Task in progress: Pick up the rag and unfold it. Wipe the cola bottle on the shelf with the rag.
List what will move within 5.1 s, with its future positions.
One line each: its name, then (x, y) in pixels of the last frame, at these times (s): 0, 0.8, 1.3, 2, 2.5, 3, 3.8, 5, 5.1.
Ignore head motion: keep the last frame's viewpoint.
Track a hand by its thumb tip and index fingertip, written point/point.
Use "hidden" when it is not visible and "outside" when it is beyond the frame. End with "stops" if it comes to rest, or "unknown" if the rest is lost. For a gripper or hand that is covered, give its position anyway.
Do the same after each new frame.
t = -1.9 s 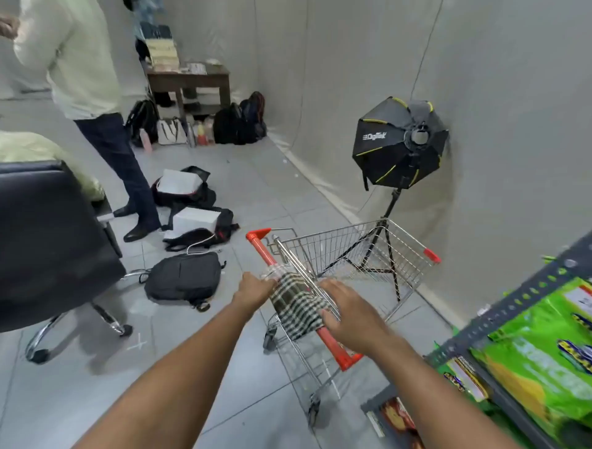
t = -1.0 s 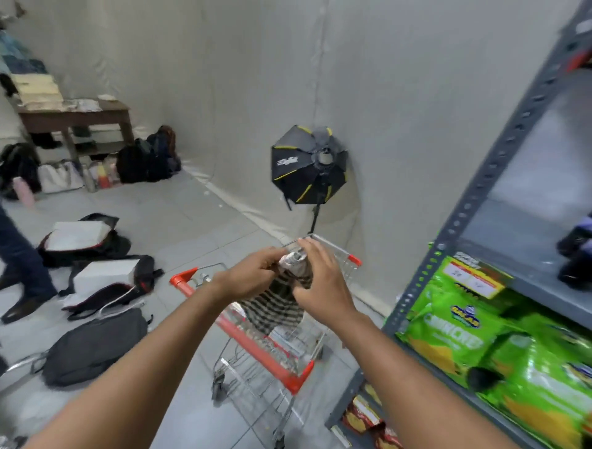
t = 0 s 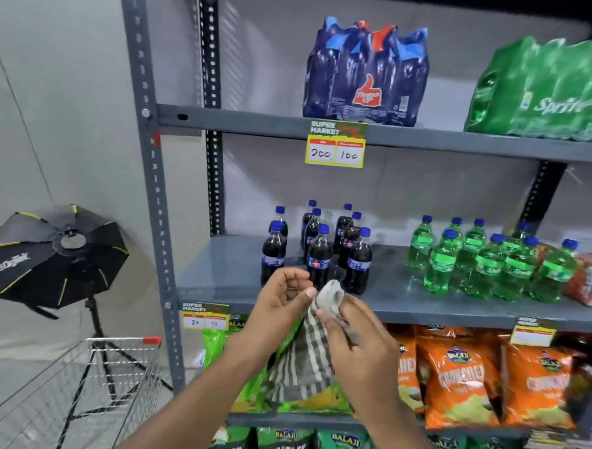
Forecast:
checkered rag: (307, 350) (340, 287) (340, 288) (335, 238) (331, 248) (340, 256) (346, 289) (357, 278) (356, 290)
small cola bottle with blue cap: (319, 258) (324, 259) (327, 258) (338, 261) (337, 270) (341, 269) (341, 257) (362, 257) (361, 254)
left hand: (311, 291)/(309, 280) (336, 228)/(336, 231) (339, 231)/(344, 233) (338, 203)/(364, 215) (343, 213)/(364, 226) (341, 214)/(365, 227) (334, 209)/(358, 220) (346, 211)/(370, 221) (344, 207)/(366, 217)
right hand: (326, 314)/(325, 296) (356, 293)/(341, 277) (349, 288)/(335, 271) (361, 246)/(340, 233) (358, 253)/(336, 243) (356, 256)/(336, 258) (355, 294)/(335, 290) (379, 278)/(349, 274) (376, 295)/(345, 293)

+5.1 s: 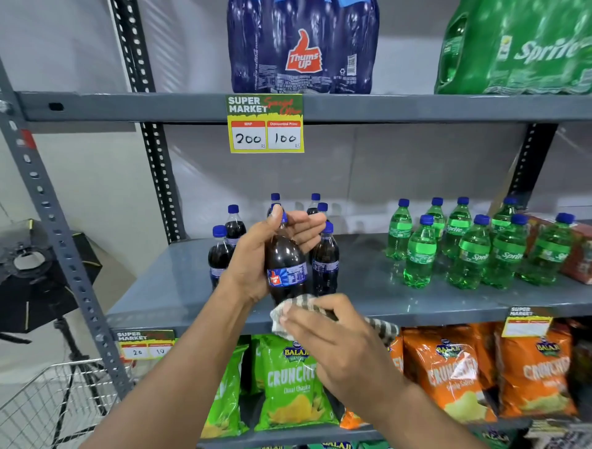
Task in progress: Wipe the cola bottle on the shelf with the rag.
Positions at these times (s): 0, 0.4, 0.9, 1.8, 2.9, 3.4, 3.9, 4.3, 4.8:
checkered rag: (301, 311) (319, 323) (362, 346) (385, 342) (375, 274) (341, 251) (339, 248) (326, 256) (355, 349)
small cola bottle with blue cap: (287, 273) (286, 265) (275, 266) (278, 253) stops
small cola bottle with blue cap: (325, 262) (325, 262) (325, 262) (327, 262) (355, 261) (338, 279) (332, 286) (325, 287) (325, 277)
left hand: (282, 204)/(312, 214) (298, 214)/(312, 228) (286, 224)/(295, 232) (342, 232)/(339, 220) (353, 198)/(367, 207) (349, 208)/(365, 214) (341, 212)/(358, 219) (331, 211)/(350, 215) (321, 203)/(339, 211)
right hand: (322, 319)/(291, 313) (343, 325)/(306, 304) (382, 319)/(351, 293) (406, 320)/(377, 292) (387, 250)/(372, 232) (349, 274)/(334, 256) (349, 272)/(335, 259) (338, 281)/(323, 263) (367, 301)/(349, 281)

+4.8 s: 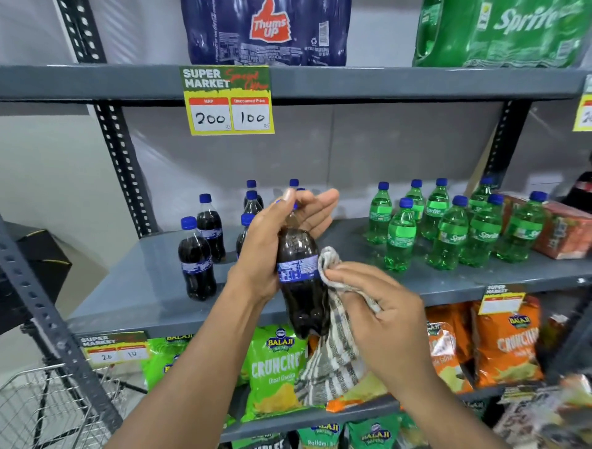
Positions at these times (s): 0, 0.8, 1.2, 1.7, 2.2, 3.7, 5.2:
checkered rag: (335, 343) (332, 371) (313, 298) (302, 255) (306, 257) (341, 319) (423, 329)
small cola bottle with blue cap: (300, 270) (297, 280) (307, 271) (306, 269) (306, 263) (309, 255) (312, 243)
left hand: (294, 189)/(314, 197) (292, 199)/(310, 211) (306, 193)/(324, 203) (307, 179)/(325, 192) (307, 179)/(324, 193) (305, 181)/(319, 194) (383, 203)/(374, 181)
right hand: (347, 291)/(327, 271) (341, 317)/(325, 294) (335, 320)/(311, 303) (324, 266)/(307, 254) (326, 266)/(307, 258) (353, 257)/(332, 230) (431, 282)/(425, 263)

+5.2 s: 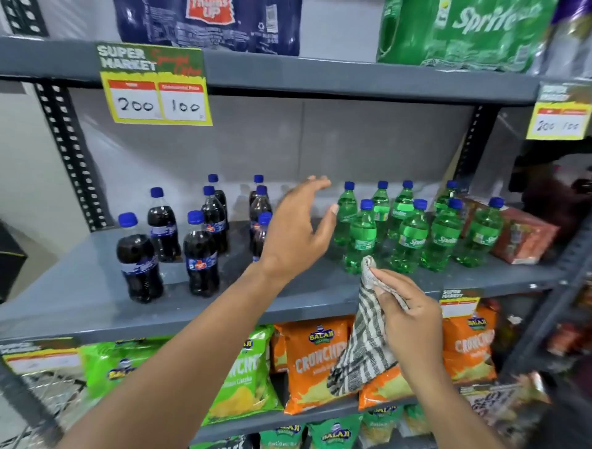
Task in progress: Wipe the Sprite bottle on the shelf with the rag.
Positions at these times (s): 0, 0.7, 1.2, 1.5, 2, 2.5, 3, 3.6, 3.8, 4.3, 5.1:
checkered rag: (365, 338) (404, 310) (367, 213) (347, 239) (347, 242) (354, 285) (361, 285) (358, 246) (354, 259) (382, 274) (385, 312)
small green Sprite bottle: (361, 238) (360, 241) (359, 231) (344, 221) (335, 222) (336, 231) (343, 224) (350, 222) (356, 224) (362, 230) (359, 233)
left hand: (332, 206)/(325, 182) (379, 207)/(370, 211) (369, 175)/(369, 187) (353, 174)/(359, 184) (338, 172)/(350, 180) (338, 173)/(357, 187) (343, 167)/(353, 184) (359, 170)/(364, 184) (367, 169)/(374, 188) (366, 172)/(377, 189) (365, 188)/(379, 195)
right hand: (379, 289)/(371, 271) (412, 271)/(395, 251) (390, 227)/(361, 217) (369, 250)/(344, 241) (366, 243)/(338, 226) (359, 228)/(358, 203) (365, 234)/(367, 208) (386, 262)/(361, 244) (379, 273)/(350, 262) (399, 233)/(386, 203) (391, 299)/(365, 278)

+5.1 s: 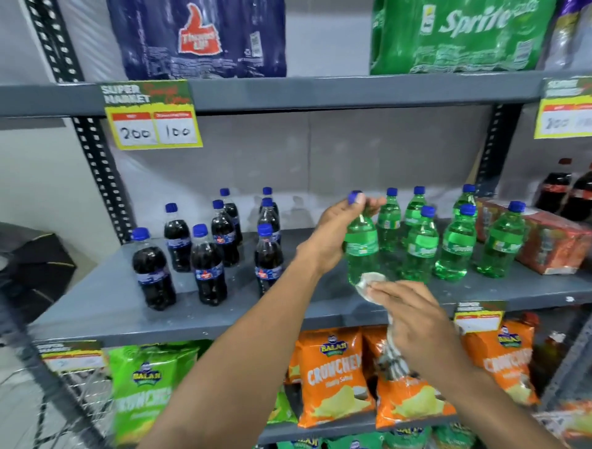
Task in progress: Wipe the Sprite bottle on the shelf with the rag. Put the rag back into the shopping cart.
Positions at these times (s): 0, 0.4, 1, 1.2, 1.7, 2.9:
checkered rag: (388, 324) (420, 322) (419, 323) (410, 329) (231, 418) outside
small green Sprite bottle: (362, 243) (366, 256) (366, 255) (373, 259) (373, 259) hidden
left hand: (365, 196)/(379, 204) (379, 219)/(383, 222) (386, 226)/(365, 211) (386, 235)/(370, 206) (201, 373)/(198, 348) outside
right hand: (396, 311)/(367, 288) (439, 290)/(412, 265) (433, 289)/(411, 268) (414, 289)/(400, 279) (219, 356)/(215, 356) outside

